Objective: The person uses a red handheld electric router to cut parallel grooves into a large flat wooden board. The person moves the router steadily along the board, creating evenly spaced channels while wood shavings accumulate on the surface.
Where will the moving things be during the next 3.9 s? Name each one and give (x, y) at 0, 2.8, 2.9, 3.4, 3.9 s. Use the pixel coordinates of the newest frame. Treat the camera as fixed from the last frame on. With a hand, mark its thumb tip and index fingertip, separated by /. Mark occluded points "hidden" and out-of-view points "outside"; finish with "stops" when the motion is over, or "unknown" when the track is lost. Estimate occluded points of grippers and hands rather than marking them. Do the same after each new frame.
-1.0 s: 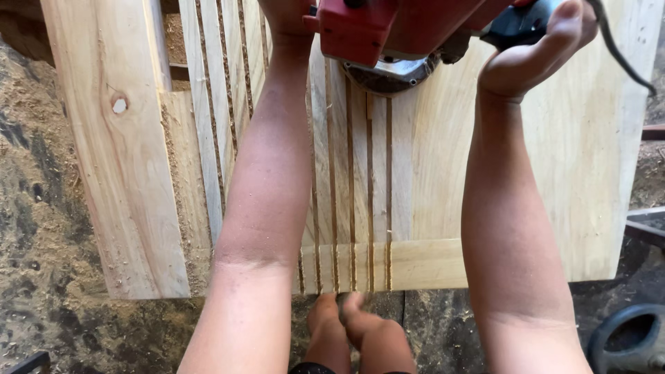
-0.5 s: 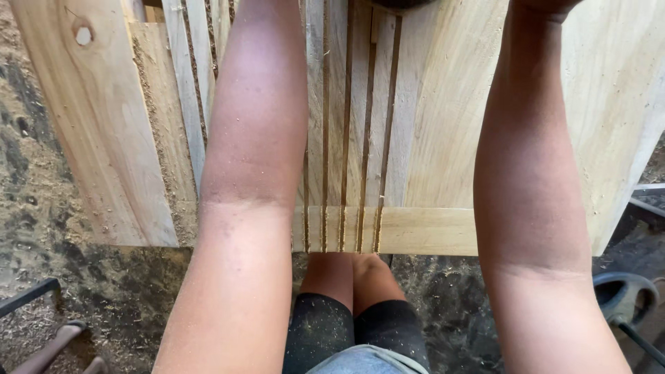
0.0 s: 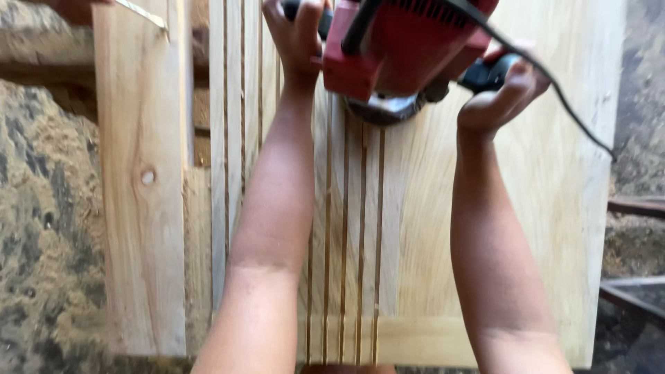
red electric router: (397, 54) outside outside stops
left hand: (323, 3)/(318, 7) outside outside (504, 175)/(471, 159) outside/(626, 85)
right hand: (522, 72)/(495, 67) outside outside outside outside

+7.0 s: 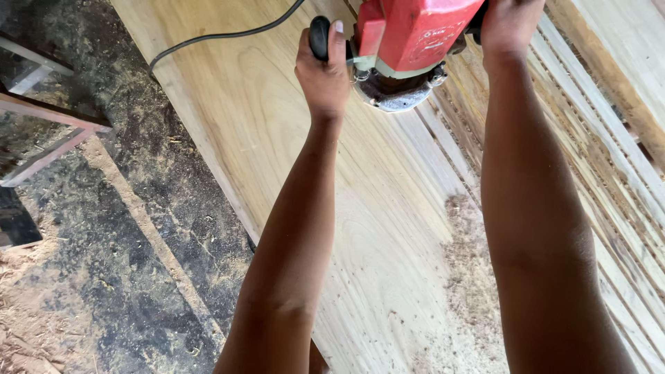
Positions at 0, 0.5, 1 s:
red electric router: (410, 42) (452, 93) (479, 132)
left hand: (336, 27)/(334, 49) (362, 69)/(357, 83) (393, 123)/(387, 137)

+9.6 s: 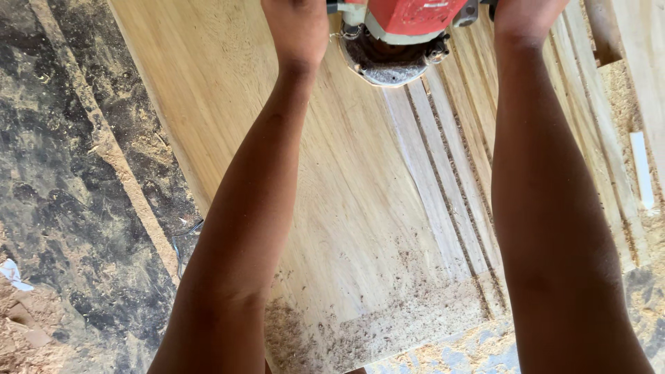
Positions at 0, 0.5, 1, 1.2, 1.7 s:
red electric router: hidden (421, 46) (428, 63) (433, 71) (444, 94)

